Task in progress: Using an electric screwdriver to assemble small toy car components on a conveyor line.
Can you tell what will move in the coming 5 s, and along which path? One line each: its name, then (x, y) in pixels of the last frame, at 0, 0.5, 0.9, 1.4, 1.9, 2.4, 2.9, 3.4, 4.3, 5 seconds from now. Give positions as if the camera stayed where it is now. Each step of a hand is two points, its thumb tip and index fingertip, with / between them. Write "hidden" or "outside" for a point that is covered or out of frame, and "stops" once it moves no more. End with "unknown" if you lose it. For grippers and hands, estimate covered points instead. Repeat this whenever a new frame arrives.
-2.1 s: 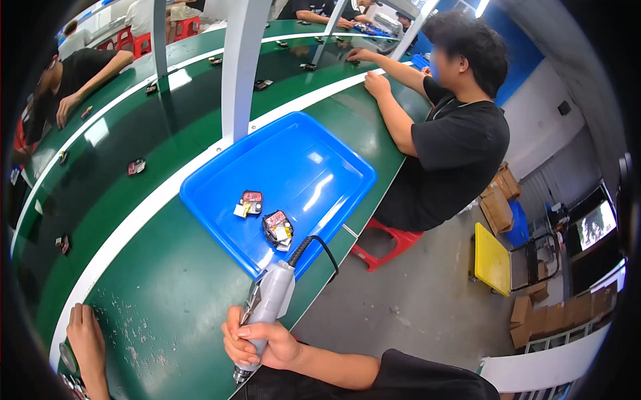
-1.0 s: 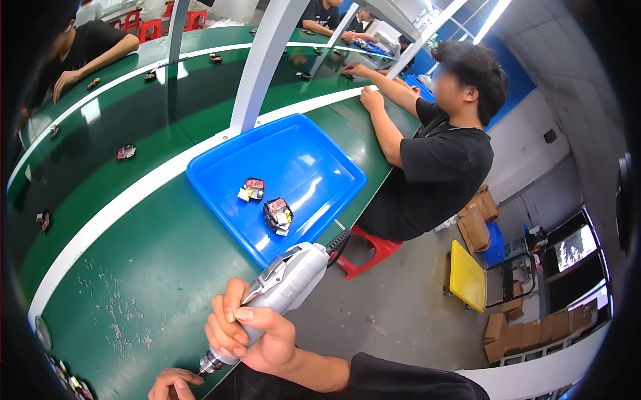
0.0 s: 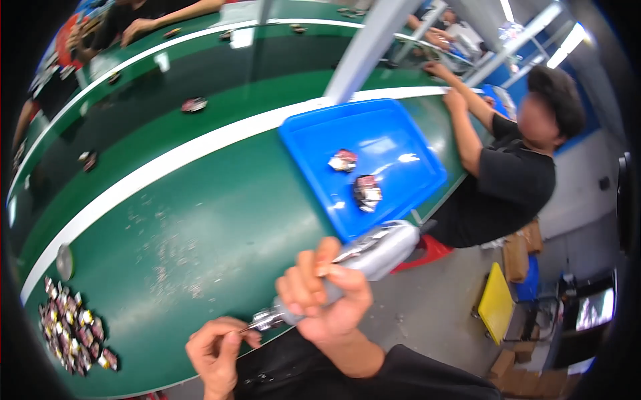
grey electric screwdriver: (343, 271) (332, 280) (307, 280) (321, 272) (326, 269) (325, 270) (333, 283) (342, 312) (344, 308) (352, 279)
black and pink toy car component: (88, 160) (88, 160) (88, 160) (88, 160) (70, 180) (67, 176) (254, 252) (283, 281) (293, 311) (303, 314)
left hand: (232, 332)/(238, 336) (245, 331)/(255, 334) (261, 332)/(264, 329) (272, 320)/(271, 312) (70, 196)/(68, 186) (63, 184)/(58, 169) (228, 277)/(240, 252) (267, 299)/(276, 277) (264, 327)/(280, 300) (267, 326)/(278, 305)
right hand: (332, 269)/(319, 275) (343, 260)/(335, 264) (341, 257)/(334, 257) (348, 246)/(341, 249) (325, 252)/(322, 257) (318, 263)/(312, 267) (331, 276)/(326, 281) (336, 317)/(329, 320) (335, 315)/(326, 315) (377, 262)/(367, 266)

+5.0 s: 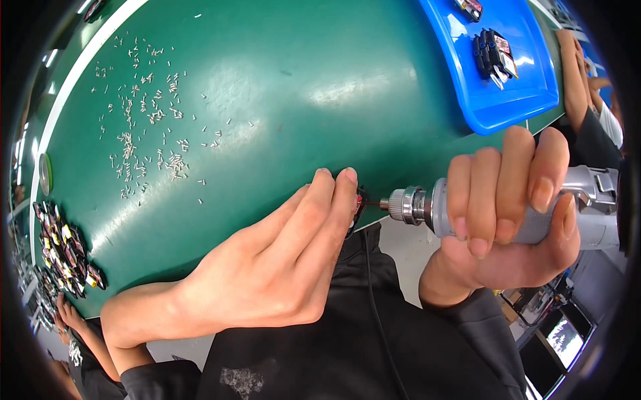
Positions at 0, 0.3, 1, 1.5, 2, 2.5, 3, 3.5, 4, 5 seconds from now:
grey electric screwdriver: (511, 208) (508, 232) (506, 211) (408, 183) (422, 179) (460, 219) (342, 316) (365, 335) (425, 243) (444, 278)
black and pink toy car component: (357, 206) (364, 212) (99, 300) hidden hidden hidden hidden hidden hidden hidden
left hand: (302, 227)/(330, 196) (314, 224)/(335, 199) (164, 249)/(143, 228) (80, 193)/(63, 176) (105, 142)/(96, 141) (190, 242)/(182, 248) (193, 301)/(214, 295) (221, 290)/(223, 284) (228, 253)/(237, 248) (251, 261)/(269, 264)
right hand: (575, 209)/(547, 198) (561, 241)/(522, 233) (537, 236)/(528, 207) (426, 159)/(414, 163) (435, 164)/(421, 166) (516, 197)/(499, 190) (459, 393)/(470, 330) (462, 399)/(470, 344) (518, 216)/(505, 225) (539, 292)/(526, 274)

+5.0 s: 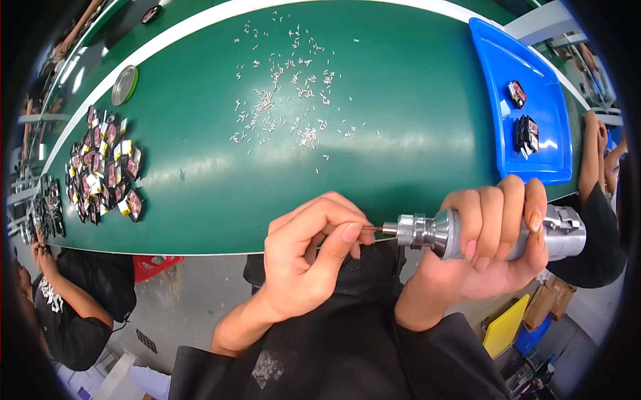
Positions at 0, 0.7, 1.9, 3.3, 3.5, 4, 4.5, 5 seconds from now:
grey electric screwdriver: (493, 233) (480, 206) (485, 244) (523, 198) (519, 196) (545, 197) (511, 209) (481, 203)
black and pink toy car component: (151, 14) (151, 14) (425, 182) (425, 202) (428, 203) (424, 183) hidden hidden
left hand: (353, 221)/(364, 228) (139, 49)/(129, 36) (383, 195)/(423, 168) (388, 216)/(406, 196) (388, 218)/(409, 194) (383, 232)/(394, 199) (125, 164)/(114, 142) (217, 69)/(219, 45)
right hand: (544, 237)/(535, 227) (502, 190)/(494, 189) (496, 239)/(489, 239) (564, 193)/(549, 191) (555, 200)/(540, 202) (523, 207)/(517, 202) (517, 198)/(509, 193) (490, 191)/(482, 192)

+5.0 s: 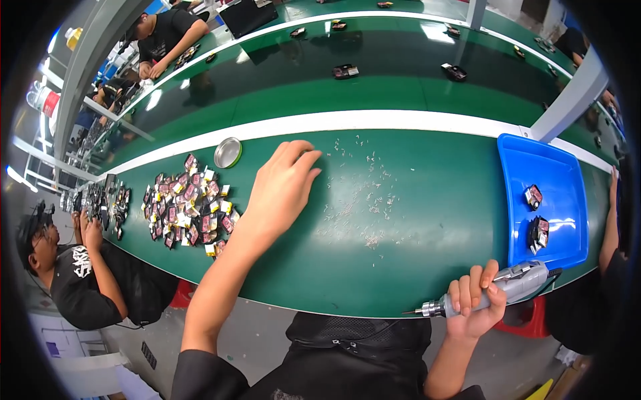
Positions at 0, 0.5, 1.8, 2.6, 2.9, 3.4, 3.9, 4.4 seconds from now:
grey electric screwdriver: (486, 293) (490, 291) (475, 304) (482, 310) (483, 310) (485, 316) (495, 290) (491, 284)
black and pink toy car component: (346, 72) (346, 72) (346, 72) (346, 72) (346, 72) (346, 72) (346, 72) (266, 84)
left hand: (312, 174)/(316, 157) (319, 158)/(320, 152) (372, 295)/(382, 304) (382, 306)/(383, 316) (385, 309)/(390, 319) (399, 311)/(394, 314) (309, 184)/(316, 167) (272, 90)/(264, 84)
right hand: (493, 284)/(487, 285) (495, 283)/(489, 284) (517, 295)/(508, 290) (516, 307)/(514, 299) (518, 306)/(515, 298) (513, 324)/(513, 313) (515, 281)/(507, 281) (477, 279)/(470, 276)

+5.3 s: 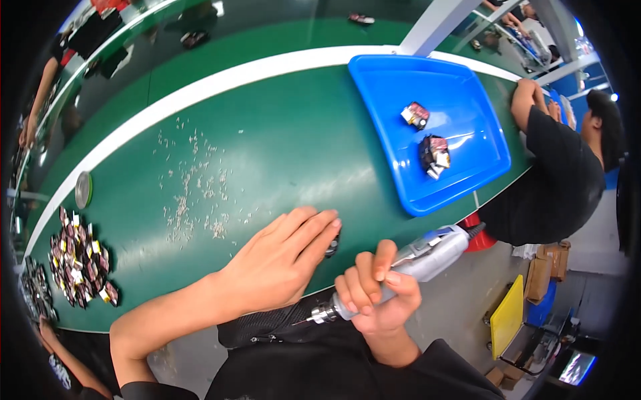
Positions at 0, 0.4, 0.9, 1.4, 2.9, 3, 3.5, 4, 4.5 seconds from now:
grey electric screwdriver: (394, 275) (378, 287) (386, 282) (430, 248) (416, 245) (415, 246) (407, 250) (409, 264) (410, 272)
black and pink toy car component: (332, 243) (329, 249) (330, 253) (327, 254) (326, 258) stops
left hand: (314, 257)/(332, 224) (311, 263)/(319, 242) (310, 282)/(313, 256) (302, 286)/(310, 256) (296, 301)/(312, 266) (295, 302)/(312, 266) (296, 300)/(314, 266) (299, 298)/(313, 266) (297, 293)/(314, 262)
right hand: (393, 272)/(384, 275) (362, 286)/(356, 286) (370, 280)/(360, 282) (465, 235)/(451, 234) (447, 230)/(435, 229) unknown

